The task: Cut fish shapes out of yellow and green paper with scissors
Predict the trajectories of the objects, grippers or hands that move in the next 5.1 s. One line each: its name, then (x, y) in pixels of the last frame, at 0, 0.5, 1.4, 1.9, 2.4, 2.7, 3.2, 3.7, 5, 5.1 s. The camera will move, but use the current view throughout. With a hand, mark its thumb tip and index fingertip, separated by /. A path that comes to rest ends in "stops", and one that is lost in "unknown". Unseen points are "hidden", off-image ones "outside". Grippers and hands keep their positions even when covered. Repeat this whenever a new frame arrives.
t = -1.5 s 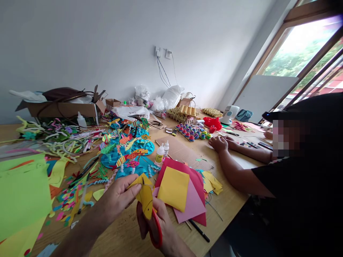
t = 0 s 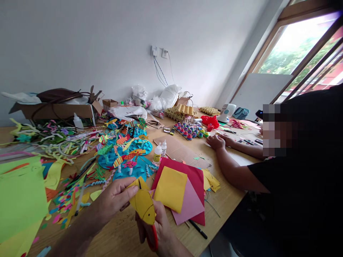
red-handled scissors: (154, 234) (155, 235) (167, 206) (166, 206) (170, 190) (165, 180) (159, 180) (144, 212) stops
yellow paper fish: (143, 202) (144, 204) (140, 237) (143, 232) (147, 190) (137, 178) (126, 185) (112, 181) (117, 180) (117, 179)
yellow paper offcut strip: hidden hidden (151, 202) (142, 209) (130, 220) stops
left hand: (142, 186)/(137, 199) (145, 188)/(141, 200) (142, 222)/(138, 229) (148, 220)/(154, 210) (147, 187)/(145, 191) (148, 182)/(149, 185) (142, 182)/(143, 181) (131, 175)/(132, 187) (135, 177)/(137, 184) (135, 178)/(137, 184)
right hand: (140, 206)/(132, 223) (144, 209)/(130, 218) (155, 214)/(157, 214) (154, 213)/(158, 210) (157, 192)/(162, 192) (151, 181)/(155, 180) (144, 183)/(149, 182) (134, 206)/(139, 223) (134, 206)/(140, 220) (133, 207)/(141, 219)

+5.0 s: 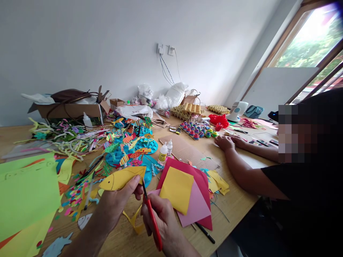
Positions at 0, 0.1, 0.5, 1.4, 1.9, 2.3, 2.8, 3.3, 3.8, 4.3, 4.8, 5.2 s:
red-handled scissors: (151, 211) (151, 211) (151, 211) (152, 211) (152, 211) (155, 211) (159, 207) (156, 210) (157, 210) (156, 213) stops
yellow paper fish: (123, 178) (123, 178) (123, 176) (128, 175) (129, 175) (129, 176) (138, 185) (136, 200) (141, 204) (139, 206) (135, 213) (135, 213)
left hand: (140, 177)/(142, 183) (140, 177)/(142, 183) (140, 176)/(142, 181) (139, 177)/(141, 191) (139, 179)/(139, 193) (136, 173)/(138, 178) (142, 184)/(143, 177) (145, 180)/(138, 192) (146, 182)/(141, 194) (145, 182)/(139, 194) (145, 187)/(139, 198) (145, 186)/(141, 198)
right hand: (139, 205)/(145, 219) (138, 206)/(146, 219) (140, 205)/(149, 221) (144, 206)/(151, 221) (144, 207)/(152, 222) (145, 207)/(157, 219) (148, 200)/(156, 218) (148, 203)/(149, 218) (148, 204)/(148, 220) (145, 204)/(153, 223) (146, 211)/(155, 223) (145, 211)/(154, 224)

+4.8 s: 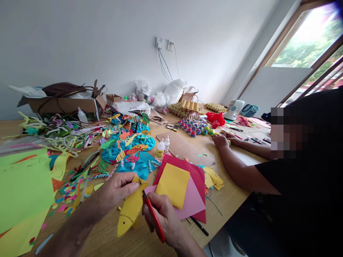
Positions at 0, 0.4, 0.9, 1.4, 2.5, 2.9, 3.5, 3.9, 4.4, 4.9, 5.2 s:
red-handled scissors: (151, 210) (151, 210) (151, 210) (151, 214) (150, 220) (156, 218) (149, 191) (174, 170) (160, 175) (158, 176) (152, 200)
yellow paper fish: (131, 208) (131, 209) (129, 209) (128, 214) (121, 226) (123, 228) (120, 227) (139, 171) (125, 167) (127, 167) (118, 162)
left hand: (141, 183)/(135, 194) (142, 182)/(137, 193) (142, 183)/(136, 194) (141, 187)/(131, 198) (137, 203)/(125, 209) (139, 204)/(125, 207) (140, 210)/(129, 216) (127, 169)/(131, 172) (138, 173)/(144, 170) (142, 178)/(143, 181) (131, 173)/(131, 178)
right hand: (142, 206)/(151, 218) (141, 207)/(150, 219) (140, 206)/(151, 219) (140, 209)/(154, 220) (142, 220)/(155, 227) (146, 219)/(157, 232) (139, 206)/(143, 201) (156, 174)/(161, 171) (142, 178)/(148, 176) (141, 178)/(147, 176) (141, 194)/(147, 208)

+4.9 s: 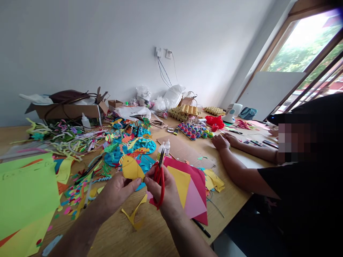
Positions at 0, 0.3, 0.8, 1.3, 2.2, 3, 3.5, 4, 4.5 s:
red-handled scissors: (160, 176) (155, 200) (151, 205) (151, 205) (153, 208) stops
yellow paper fish: (131, 168) (123, 163) (124, 166) (125, 168) (127, 169) (129, 173) (131, 173) (133, 175) (133, 175)
left hand: (145, 178)/(146, 182) (135, 173)/(135, 178) (137, 177)/(138, 182) (137, 178)/(139, 183) (137, 180)/(139, 184) (136, 184)/(136, 190) (136, 183)/(133, 192) (138, 185)/(136, 193) (136, 184)/(133, 193)
right hand: (144, 178)/(150, 177) (144, 194)/(150, 207) (143, 205)/(150, 215) (143, 203)/(153, 213) (143, 204)/(154, 218) (144, 209)/(155, 219) (145, 210)/(155, 219) (145, 209)/(156, 219) (144, 210)/(154, 221)

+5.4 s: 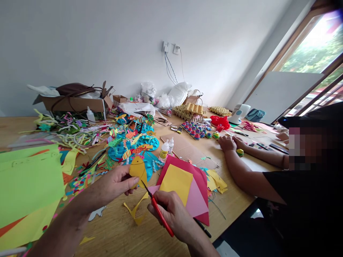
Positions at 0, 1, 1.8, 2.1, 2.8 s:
left hand: (140, 179)/(137, 187) (141, 179)/(138, 186) (141, 177)/(140, 184) (143, 176)/(140, 184) (148, 177)/(143, 187)
right hand: (148, 206)/(159, 215) (147, 203)/(158, 215) (147, 204)/(157, 215) (148, 203)/(159, 215) (150, 196)/(148, 212)

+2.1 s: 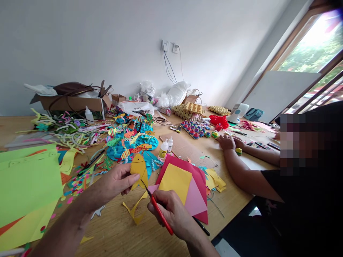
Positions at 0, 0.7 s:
right hand: (147, 202)/(158, 214) (149, 195)/(146, 211)

